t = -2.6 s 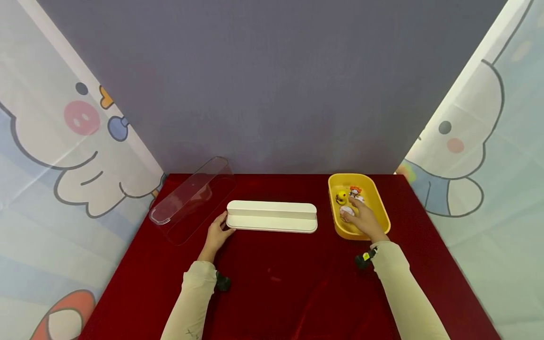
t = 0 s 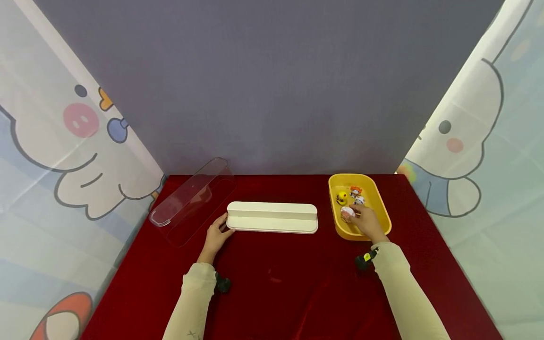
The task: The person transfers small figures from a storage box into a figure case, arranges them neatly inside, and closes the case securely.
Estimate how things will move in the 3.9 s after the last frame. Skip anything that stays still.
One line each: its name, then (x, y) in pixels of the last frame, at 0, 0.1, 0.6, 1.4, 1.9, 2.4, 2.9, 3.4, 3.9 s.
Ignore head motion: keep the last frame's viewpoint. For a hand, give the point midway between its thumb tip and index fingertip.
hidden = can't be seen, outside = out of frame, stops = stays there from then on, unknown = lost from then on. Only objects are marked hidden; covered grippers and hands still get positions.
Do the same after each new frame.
pink figure with white hat: (348, 213) (348, 213) (347, 214) (347, 214) (348, 213) (346, 208) (342, 204) (338, 204) (334, 205)
right hand: (352, 214) (352, 214) (352, 215) (352, 216) (353, 213) (353, 207) (349, 204) (344, 205) (338, 205)

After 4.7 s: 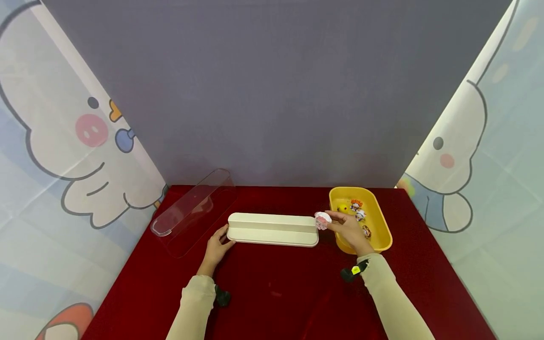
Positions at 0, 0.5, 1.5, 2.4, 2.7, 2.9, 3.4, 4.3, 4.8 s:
pink figure with white hat: (323, 221) (314, 223) (295, 229) (281, 232) (277, 231) (275, 231) (270, 231) (257, 229) (250, 229)
right hand: (326, 221) (316, 223) (297, 230) (282, 234) (277, 233) (275, 232) (270, 233) (257, 231) (248, 231)

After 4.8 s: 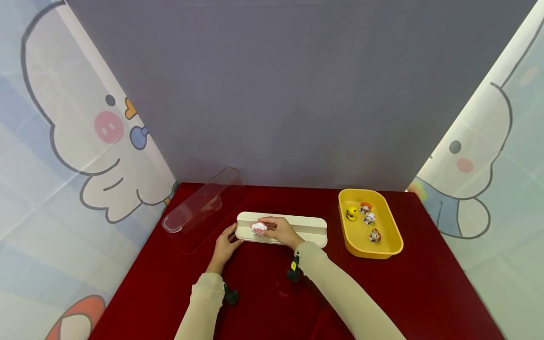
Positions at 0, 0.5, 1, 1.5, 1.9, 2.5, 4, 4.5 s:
pink figure with white hat: (259, 229) (251, 229) (249, 231) (246, 231) stops
right hand: (258, 230) (250, 231) (248, 232) stops

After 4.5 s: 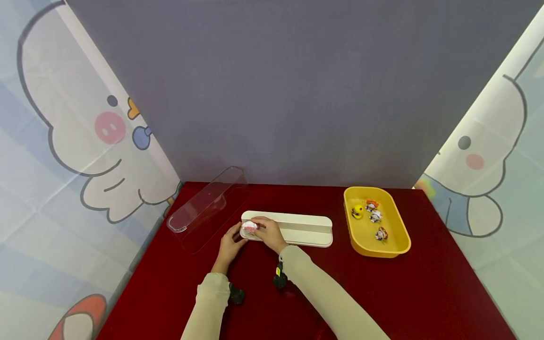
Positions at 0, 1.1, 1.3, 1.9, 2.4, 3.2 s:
right hand: (248, 229) (262, 223) (265, 222) (286, 214) (303, 206) (339, 196)

